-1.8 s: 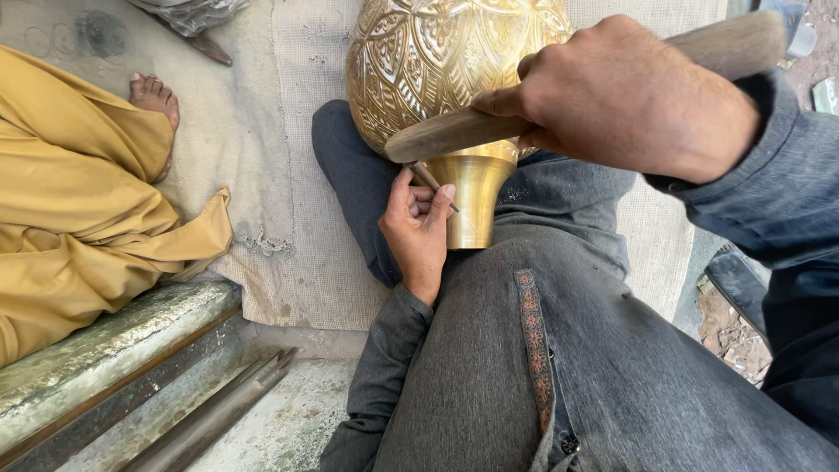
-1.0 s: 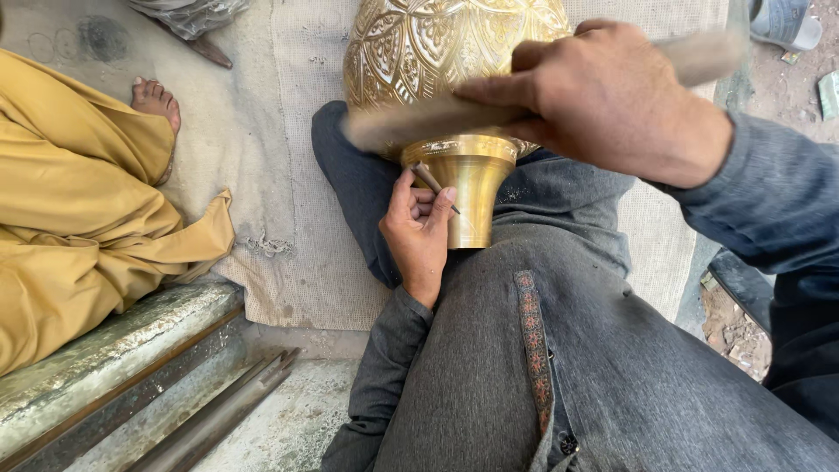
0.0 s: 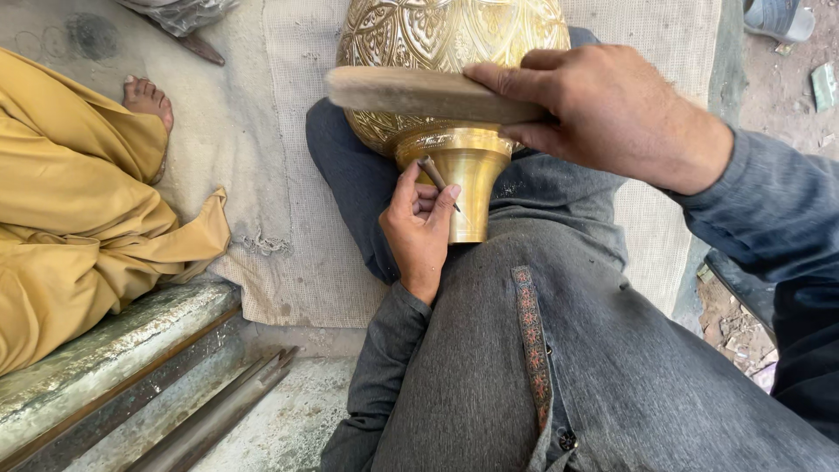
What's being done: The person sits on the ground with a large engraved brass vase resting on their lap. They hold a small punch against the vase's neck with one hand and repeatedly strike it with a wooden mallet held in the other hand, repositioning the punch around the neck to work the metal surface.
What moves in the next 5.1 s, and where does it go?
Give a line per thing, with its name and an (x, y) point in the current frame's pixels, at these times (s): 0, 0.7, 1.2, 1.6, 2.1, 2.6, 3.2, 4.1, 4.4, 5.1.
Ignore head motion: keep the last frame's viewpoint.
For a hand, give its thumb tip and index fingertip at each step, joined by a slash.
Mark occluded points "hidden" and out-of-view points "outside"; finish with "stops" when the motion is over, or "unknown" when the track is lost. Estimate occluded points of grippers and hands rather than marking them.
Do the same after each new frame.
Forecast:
small metal punch: (438, 181) (445, 184) (452, 185) (458, 187) (434, 177) (456, 186) (464, 189) (482, 191) (457, 179) (414, 186)
wooden mallet stick: (514, 100) (530, 108) (531, 115) (579, 137) (580, 100) (554, 98) (582, 139) (587, 163) (593, 156) (595, 63)
left hand: (457, 190)/(427, 162) (463, 192)/(434, 163) (469, 197)/(442, 164) (473, 197)/(449, 164) (452, 189)/(425, 156) (471, 198)/(447, 165) (475, 200)/(456, 164) (486, 211)/(481, 168) (468, 192)/(462, 155) (419, 187)/(437, 181)
right hand: (518, 149)/(472, 92) (529, 159)/(489, 103) (537, 169)/(503, 110) (553, 179)/(517, 119) (560, 149)/(574, 81) (540, 149)/(550, 110) (545, 159)/(544, 120) (562, 183)/(567, 158) (573, 187)/(581, 159) (553, 71)/(566, 36)

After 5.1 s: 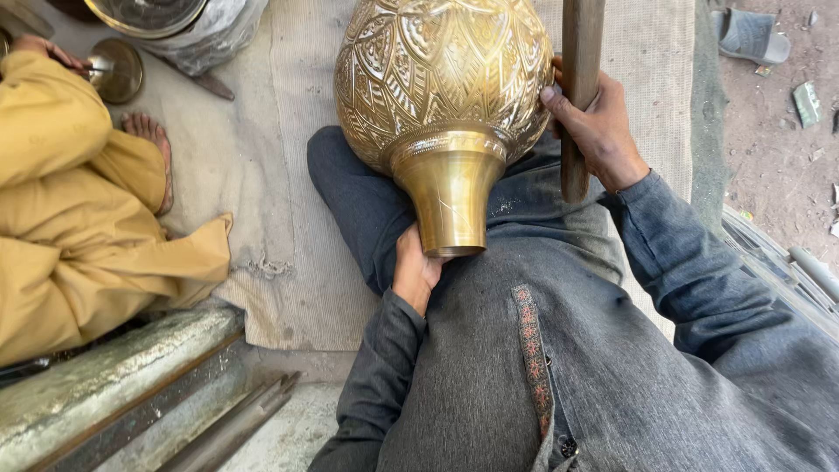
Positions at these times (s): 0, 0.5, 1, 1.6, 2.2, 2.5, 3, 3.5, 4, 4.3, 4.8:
small metal punch: (413, 206) (387, 211) (453, 176) (476, 180) (476, 181) (476, 184) (471, 184) stops
wooden mallet stick: (579, 85) (605, 132) (585, 158) (594, 187) (600, 171) (598, 187) (605, 172) (602, 150) (603, 160) stops
left hand: (418, 208)/(436, 201) (395, 212)/(388, 204) (462, 196)/(457, 164) (476, 202)/(485, 161) (475, 204)/(482, 165) (475, 205)/(480, 168) (473, 208)/(476, 168) stops
right hand: (540, 93)/(551, 62) (558, 159)/(568, 137) (566, 191)/(593, 119) (574, 209)/(582, 144) (569, 209)/(581, 147) (578, 212)/(575, 149) (577, 204)/(582, 132) (576, 199)/(572, 121) (581, 192)/(593, 115) (577, 188)/(595, 110) (574, 197)/(572, 123)

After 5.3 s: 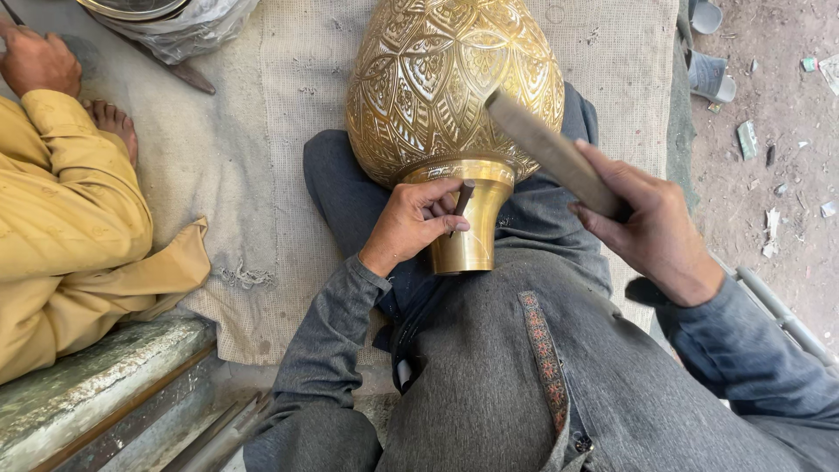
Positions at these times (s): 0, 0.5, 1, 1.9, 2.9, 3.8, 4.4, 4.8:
small metal punch: (461, 202) (461, 203) (459, 205) (452, 208) (446, 214) (442, 217) (431, 221) (411, 205)
wooden mallet stick: (593, 186) (595, 186) (603, 196) (577, 165) (565, 151) (551, 161) (561, 155) (556, 145)
left hand: (467, 226)/(468, 184) (468, 224)/(469, 191) (465, 228)/(466, 189) (461, 230)/(458, 190) (458, 235)/(455, 204) (452, 236)/(448, 208) (446, 235)/(437, 208) (429, 217)/(417, 193)
right hand: (567, 222)/(564, 154) (574, 215)/(578, 148) (572, 216)/(564, 151) (557, 209)/(543, 144) (555, 197)/(535, 137) (537, 204)/(511, 144) (519, 182)/(484, 134) (535, 184)/(506, 119)

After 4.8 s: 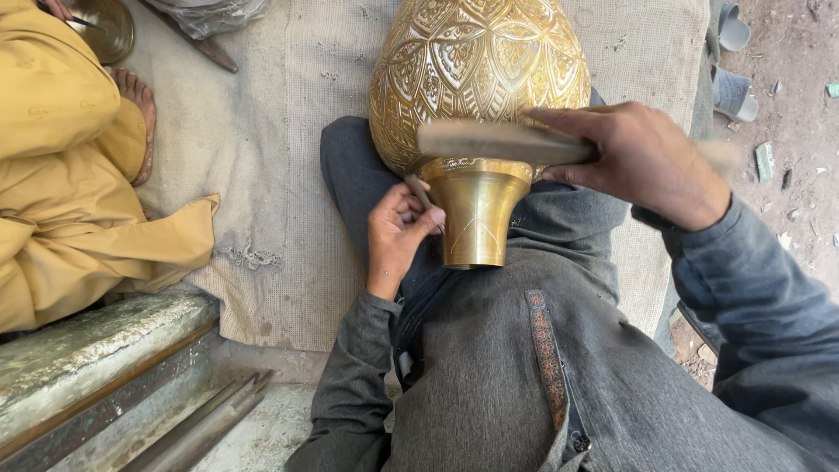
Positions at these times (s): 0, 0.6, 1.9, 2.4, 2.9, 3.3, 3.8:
small metal punch: (423, 198) (470, 180) (479, 183) (494, 192) stops
wooden mallet stick: (577, 148) (573, 202) (583, 194) (607, 190) (614, 199) (612, 213) (623, 208)
left hand: (440, 212)/(430, 187) (481, 195)/(475, 166) (485, 202)/(487, 165) (495, 212)/(504, 168) (495, 214)/(502, 174) stops
right hand: (551, 186)/(528, 118) (554, 220)/(569, 185) (561, 221)/(588, 162) (581, 214)/(604, 152) (588, 229)/(604, 170) (592, 238)/(600, 177) (594, 233)/(611, 170)

